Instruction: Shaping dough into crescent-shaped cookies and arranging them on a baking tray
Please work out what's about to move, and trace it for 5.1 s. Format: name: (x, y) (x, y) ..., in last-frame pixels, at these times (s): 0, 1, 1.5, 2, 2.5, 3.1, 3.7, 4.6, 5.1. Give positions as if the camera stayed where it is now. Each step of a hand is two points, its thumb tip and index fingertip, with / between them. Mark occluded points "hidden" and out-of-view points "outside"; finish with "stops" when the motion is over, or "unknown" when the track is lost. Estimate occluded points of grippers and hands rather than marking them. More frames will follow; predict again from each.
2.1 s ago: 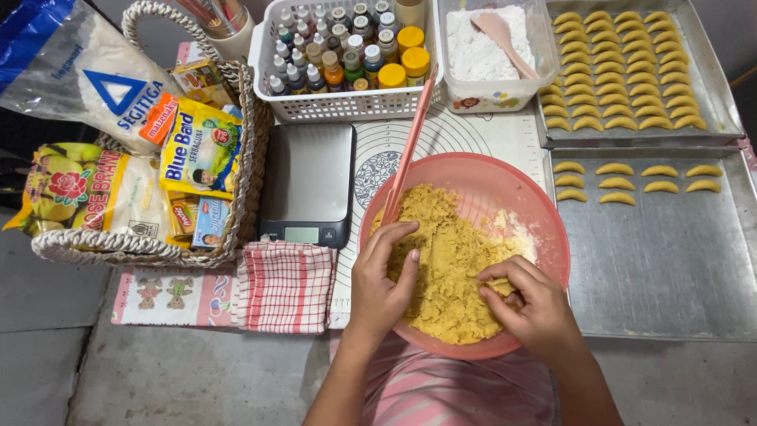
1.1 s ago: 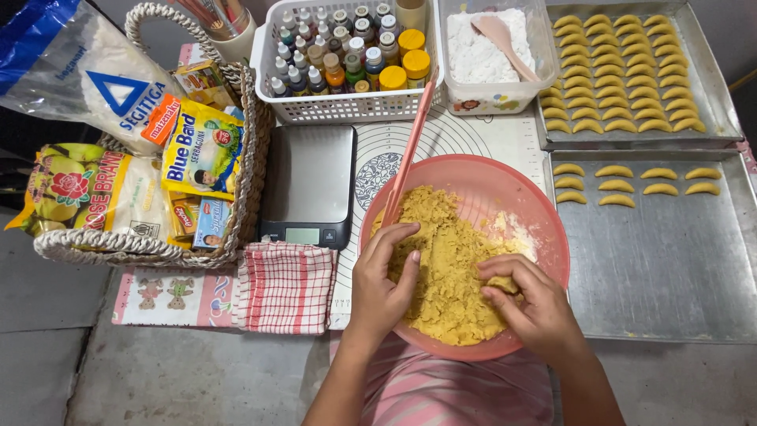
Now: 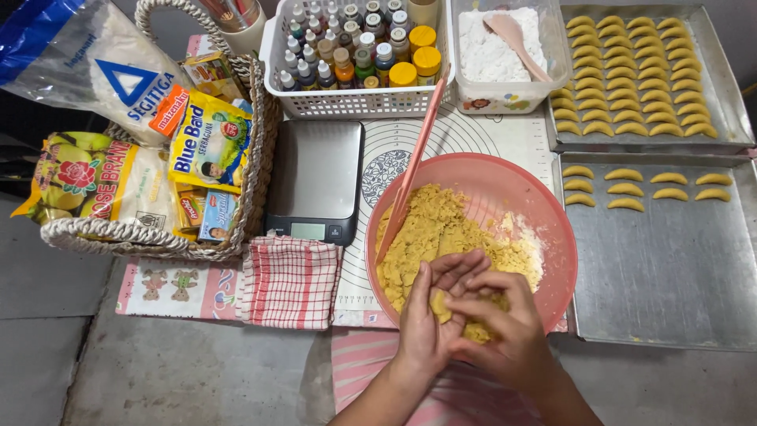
left hand: (425, 264)/(461, 259) (419, 278)/(448, 250) (422, 270)/(456, 235) (425, 261)/(457, 244) (399, 264)/(435, 242) (408, 269)/(439, 246) (413, 269)/(427, 252) (425, 307)/(495, 255) (416, 280)/(464, 253)
right hand: (452, 344)/(453, 300) (422, 366)/(411, 261) (416, 424)/(357, 326) (474, 251)/(444, 233) (449, 328)/(452, 307) (438, 323)/(437, 310) (440, 352)/(429, 308) (456, 328)/(447, 296) (356, 420)/(341, 381)

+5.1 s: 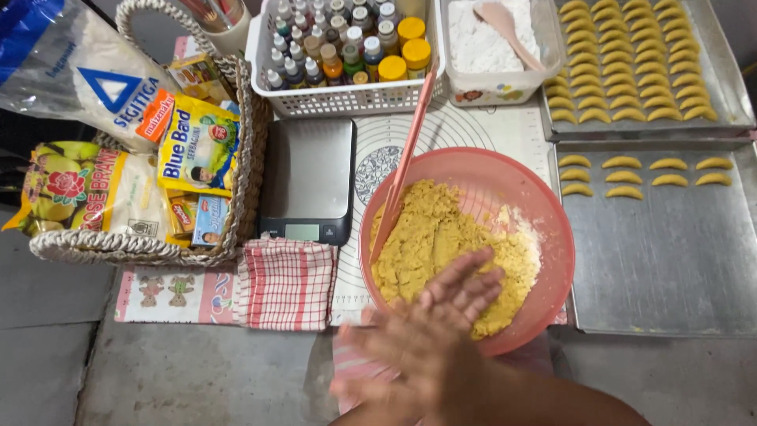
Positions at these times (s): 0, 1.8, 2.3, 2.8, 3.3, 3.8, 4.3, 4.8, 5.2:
yellow dough piece (crescent cookie): hidden (454, 325) (449, 320) (443, 316) (438, 311) (429, 306) (421, 302) (415, 299) (425, 328)
left hand: (411, 280)/(459, 250) (411, 275)/(450, 236) (395, 261)/(436, 222) (417, 266)/(461, 233) (434, 287)/(456, 229) (425, 257)/(470, 232) (401, 258)/(455, 226) (384, 264)/(419, 223) (362, 316)/(406, 246)
right hand: (352, 424)/(335, 387) (469, 283)/(477, 205) (408, 333)/(399, 285) (451, 246)/(432, 196) (468, 275)/(428, 198) (390, 276)/(393, 217) (402, 361)/(366, 278) (438, 330)/(417, 303) (429, 345)/(423, 297)

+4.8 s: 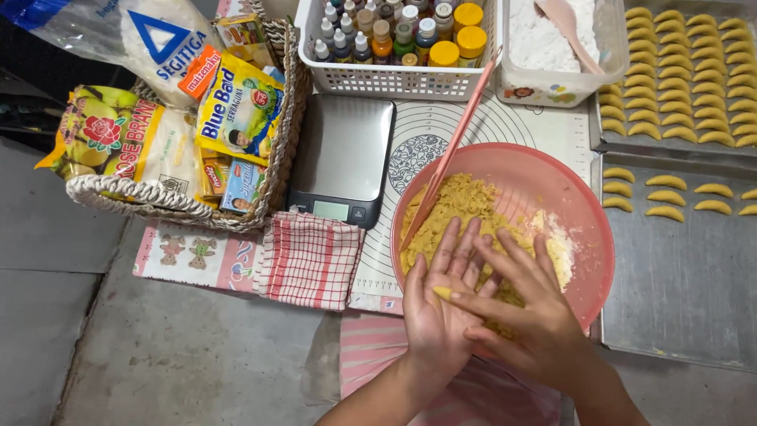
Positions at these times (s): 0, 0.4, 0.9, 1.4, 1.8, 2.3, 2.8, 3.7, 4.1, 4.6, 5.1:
yellow dough piece (crescent cookie): (447, 293) (467, 325) (463, 339) (494, 337) (494, 341) (571, 321) (657, 264) (721, 222) stops
left hand: (420, 254)/(459, 218) (405, 303)/(455, 238) (405, 341)/(444, 255) (470, 346)/(513, 300) (469, 344)/(518, 308) (486, 378)/(517, 271) (474, 337)/(460, 231) (474, 330)/(460, 227) (472, 330)/(458, 228) (473, 331)/(460, 232) (468, 317)/(454, 228)
right hand: (471, 328)/(452, 298) (460, 342)/(460, 293) (470, 331)/(462, 319) (492, 340)/(488, 314) (497, 342)/(491, 321) (555, 313)/(555, 299) unknown

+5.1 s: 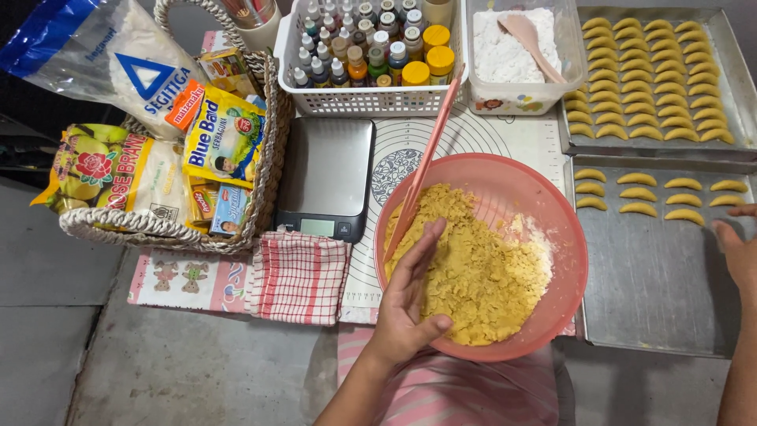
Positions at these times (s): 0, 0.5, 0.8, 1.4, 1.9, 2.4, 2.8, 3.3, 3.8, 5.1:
left hand: (448, 319)/(433, 235) (387, 302)/(399, 262) (400, 298)/(403, 265) (409, 294)/(409, 265) (411, 294)/(412, 267) (412, 293)/(414, 267) (411, 294)/(415, 270) (411, 293)/(418, 271) (412, 295)/(420, 274) (413, 295)/(424, 277)
right hand: (708, 213)/(725, 210) (512, 296)/(501, 255) (487, 281)/(492, 225) (487, 248)/(480, 213) (487, 236)/(486, 207) (497, 221)/(486, 211) (487, 213)/(477, 199) (505, 221)/(481, 204) (485, 214)/(484, 204) (501, 248)/(497, 238)

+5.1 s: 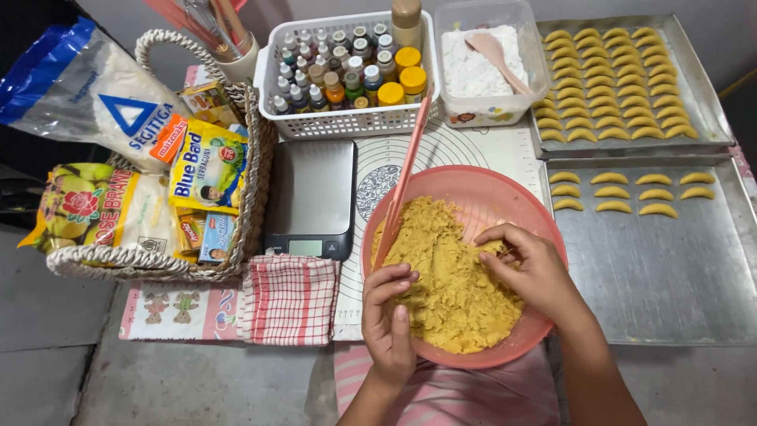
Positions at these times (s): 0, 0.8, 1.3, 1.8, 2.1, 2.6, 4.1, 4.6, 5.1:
small yellow dough lump: (494, 250) (491, 252) (490, 254) (493, 249) (495, 248) (479, 247) (521, 250) (530, 248) (555, 246)
right hand: (483, 254)/(479, 244) (481, 255)/(471, 253) (478, 265)/(473, 257) (485, 258)/(479, 253) (496, 249)/(479, 248) (476, 258)/(465, 223) (538, 241)/(522, 217) (542, 244)/(522, 223) (581, 240)/(547, 221)

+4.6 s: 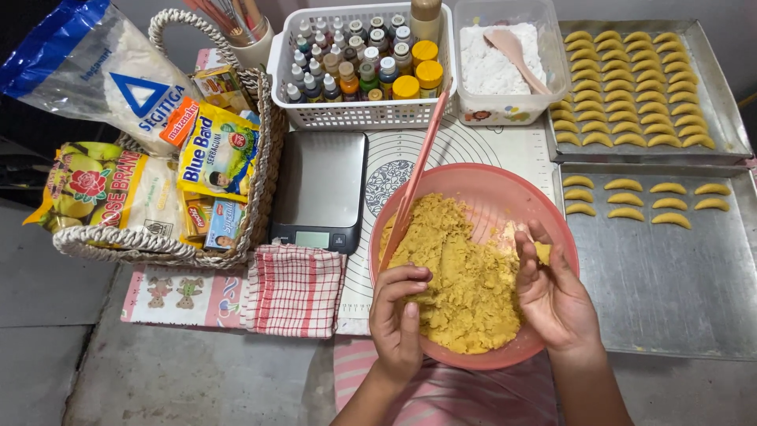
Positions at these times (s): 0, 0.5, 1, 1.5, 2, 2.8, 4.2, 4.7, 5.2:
small yellow dough lump: (542, 252) (568, 251) (541, 256) (523, 271) (527, 273) (514, 275) (507, 285) (442, 339) hidden
left hand: (409, 303)/(423, 290) (410, 303)/(424, 290) (410, 304)/(424, 290) (411, 302)/(426, 290) (413, 304)/(427, 292) (414, 304)/(430, 292) (414, 301)/(429, 290) (424, 284)/(446, 264) (403, 333)/(398, 320)
right hand: (555, 248)/(535, 226) (596, 247)/(560, 225) (554, 260)/(546, 231) (548, 277)/(526, 264) (532, 267)/(516, 240) (526, 272)/(517, 243) (515, 293)/(490, 275) (442, 332)/(443, 306) (438, 380)/(405, 296)

